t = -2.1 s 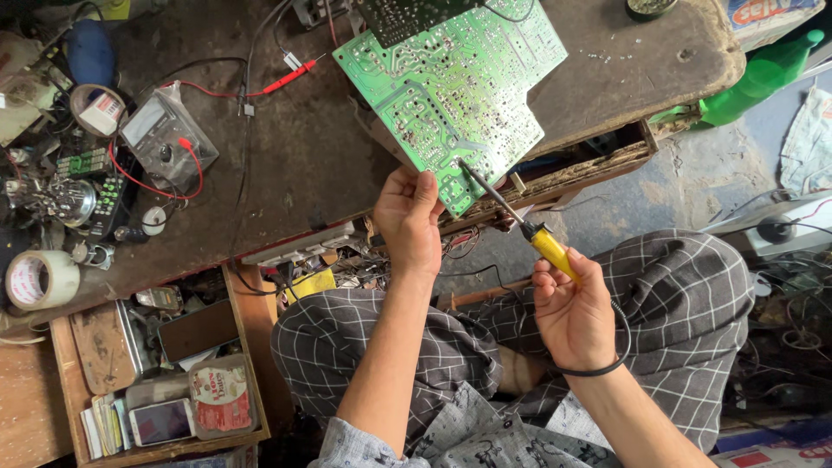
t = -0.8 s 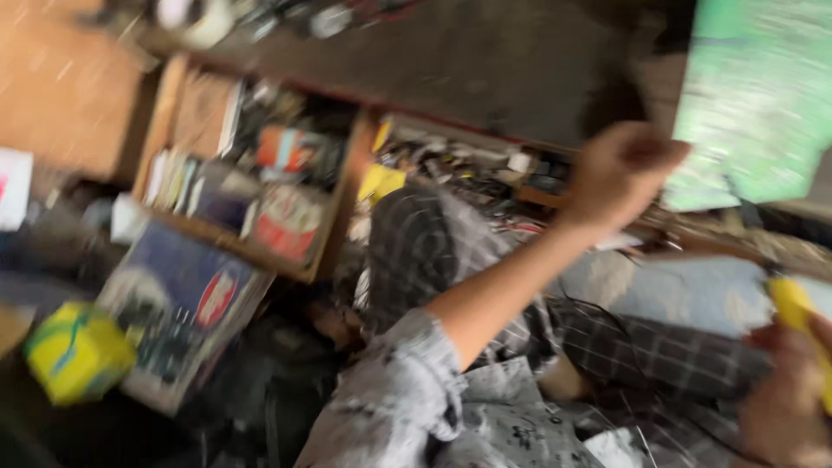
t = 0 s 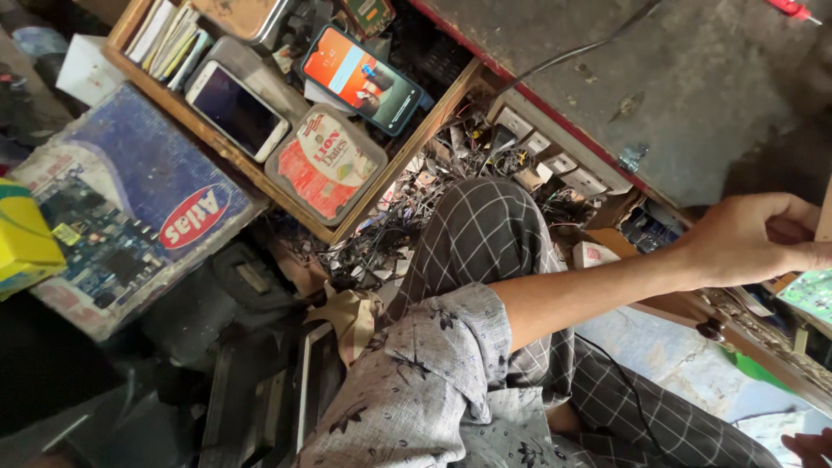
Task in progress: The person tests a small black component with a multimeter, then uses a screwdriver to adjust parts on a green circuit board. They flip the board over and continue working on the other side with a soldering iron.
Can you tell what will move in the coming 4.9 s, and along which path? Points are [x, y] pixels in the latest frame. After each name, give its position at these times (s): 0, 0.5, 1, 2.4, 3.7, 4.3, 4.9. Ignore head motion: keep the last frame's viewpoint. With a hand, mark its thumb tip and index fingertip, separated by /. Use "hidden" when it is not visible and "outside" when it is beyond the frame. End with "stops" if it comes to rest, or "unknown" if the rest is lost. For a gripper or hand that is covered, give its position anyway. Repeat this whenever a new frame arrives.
large green circuit board: [811, 294] [807, 304] [808, 300] outside outside outside outside
yellow-handled soldering iron: hidden hidden hidden outside hidden [740, 412] [712, 381]
left hand: outside/[817, 241] [827, 276]/[816, 258] [814, 270]/[819, 239] outside [821, 258]/[816, 235] [724, 249]/[715, 228] [713, 227]/[707, 213]
right hand: [804, 398]/[803, 399] [808, 412]/[807, 414] [802, 414]/[801, 414] [790, 325]/[793, 324] unknown

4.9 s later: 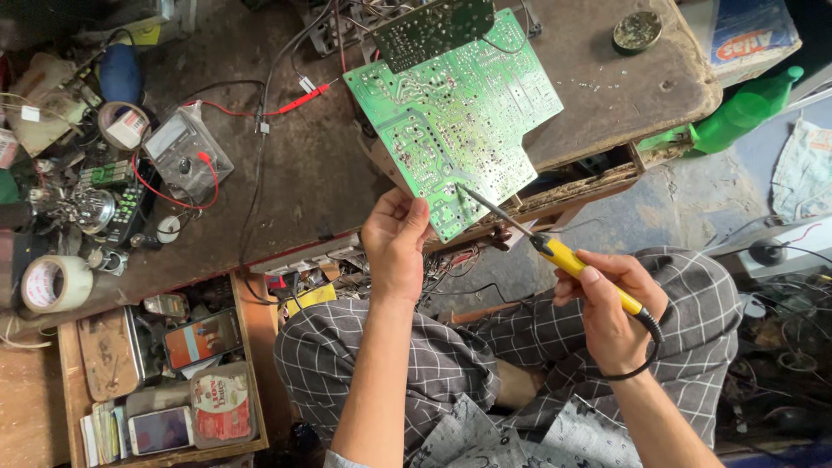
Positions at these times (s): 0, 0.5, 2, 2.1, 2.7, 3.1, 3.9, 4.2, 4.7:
yellow-handled soldering iron: [562, 256] [558, 260] [540, 282] [535, 284] [534, 281] [538, 281] [542, 270] stops
left hand: [420, 203]/[421, 192] [427, 203]/[426, 193] [430, 217]/[425, 200] [430, 219]/[425, 200] [429, 217]/[426, 201] [428, 215]/[425, 200] stops
right hand: [592, 271]/[583, 257] [592, 266]/[572, 262] [552, 301]/[554, 282] [548, 304]/[552, 287] [549, 304]/[551, 286] [555, 304]/[556, 286] [576, 278]/[554, 269] stops

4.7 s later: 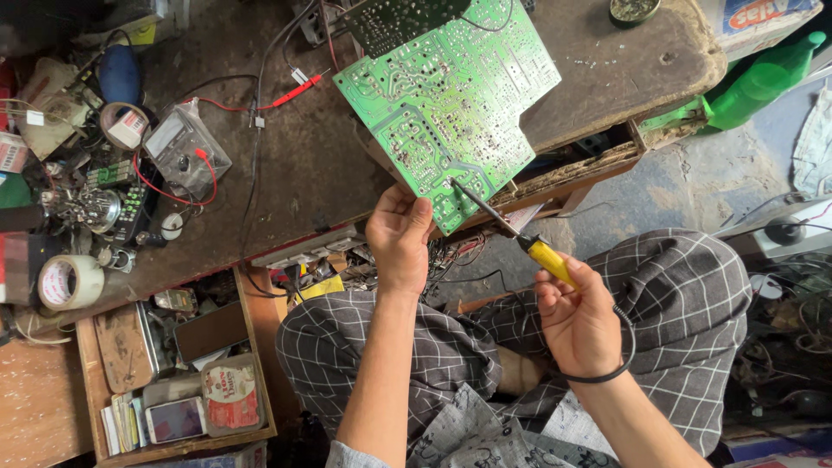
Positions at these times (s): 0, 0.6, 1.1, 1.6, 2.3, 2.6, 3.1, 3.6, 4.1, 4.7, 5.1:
large green circuit board: [452, 101] [439, 124] [419, 154] [423, 152] [424, 151] [424, 149] [423, 151] [424, 152] [424, 151] [430, 149] [433, 141]
yellow-handled soldering iron: [545, 256] [784, 87] [743, 34] [724, 38] [719, 36] [715, 37] [702, 37] [688, 33] [681, 35] [816, 2] [791, 12]
left hand: [424, 201]/[421, 184] [400, 211]/[401, 189] [349, 220]/[363, 204] [355, 222]/[368, 205] [355, 221]/[367, 205] [355, 222]/[366, 206] [355, 224]/[367, 208] [356, 224]/[367, 208] [356, 224]/[367, 208] [365, 224]/[376, 205] [378, 211]/[391, 197]
right hand: [578, 263]/[555, 256] [781, 128]/[805, 105] [759, 16]/[766, 3] [747, 25]/[744, 16] [741, 19]/[742, 9] [739, 18]/[736, 9] [735, 26]/[727, 12] [708, 14]/[710, 2] [711, 20]/[704, 16] outside outside/[817, 13]

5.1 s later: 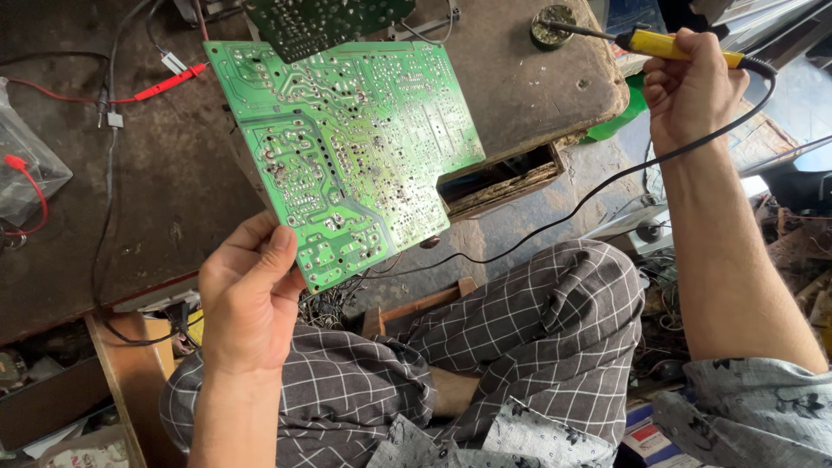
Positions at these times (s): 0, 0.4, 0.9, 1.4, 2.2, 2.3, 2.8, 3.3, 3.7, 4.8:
large green circuit board: [345, 149] [360, 134] [385, 107] [385, 100] [384, 103] stops
yellow-handled soldering iron: [654, 44] [667, 56] [547, 219] [509, 232] [497, 256] [492, 261] [481, 260] [487, 239] [489, 229] [496, 257]
left hand: [282, 233]/[296, 213] [313, 221]/[319, 203] [359, 195]/[356, 184] [355, 194]/[351, 181] [352, 198]/[350, 187] [353, 201]/[350, 189] [354, 208]/[350, 194] [352, 207]/[348, 195] stops
right hand: [691, 34]/[672, 47] [705, 43]/[693, 53] [585, 224]/[562, 215] [543, 234]/[520, 226] [528, 262]/[514, 250] [523, 269]/[508, 257] [509, 265]/[493, 263] [514, 239]/[495, 237] [514, 228]/[496, 226] [520, 268]/[511, 251]

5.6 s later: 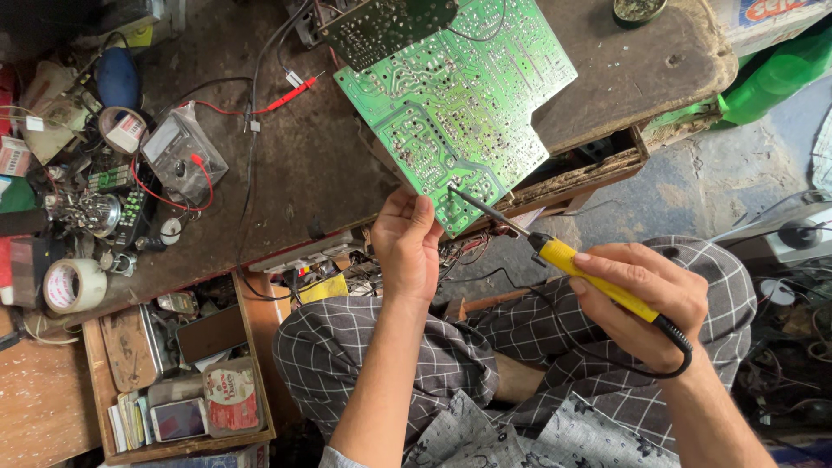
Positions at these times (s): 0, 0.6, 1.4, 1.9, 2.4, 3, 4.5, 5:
large green circuit board: [460, 101] [454, 110] [456, 115] [459, 116] [457, 114] [457, 115] [463, 122] [463, 123]
yellow-handled soldering iron: [563, 256] [554, 244] [557, 230] [558, 232] [563, 228] [561, 231] [548, 244] [549, 242]
left hand: [424, 200]/[422, 190] [397, 187]/[406, 175] [393, 182]/[406, 172] [395, 183]/[408, 171] [394, 184]/[405, 173] [395, 186]/[406, 172] [410, 225]/[411, 200] [409, 228]/[410, 202]
right hand: [578, 277]/[582, 254] [574, 267]/[573, 241] [576, 253]/[576, 227] [577, 253]/[581, 229] [589, 242]/[581, 220] [596, 236]/[576, 225] [575, 244]/[558, 240] [573, 240]/[557, 235]

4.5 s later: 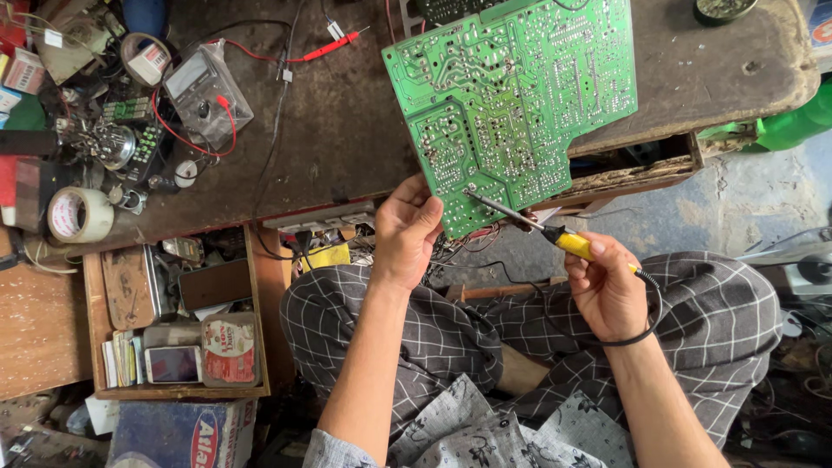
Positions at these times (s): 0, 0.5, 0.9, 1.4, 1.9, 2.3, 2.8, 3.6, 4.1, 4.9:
yellow-handled soldering iron: [571, 242] [571, 240] [593, 253] [582, 274] [583, 275] [584, 277] [566, 294] [555, 302] [557, 302] [562, 298]
left hand: [438, 202]/[441, 176] [436, 205]/[439, 178] [443, 204]/[443, 176] [451, 201]/[449, 175] [454, 198]/[453, 178] [455, 195]/[456, 173] [464, 204]/[460, 180] stops
right hand: [599, 245]/[582, 239] [598, 241]/[581, 234] [625, 265]/[610, 250] [601, 293]/[601, 277] [597, 293]/[598, 273] [599, 297]/[601, 279] [575, 310]/[583, 297] [562, 322]/[574, 308] [567, 321]/[576, 307] [578, 317]/[587, 305]

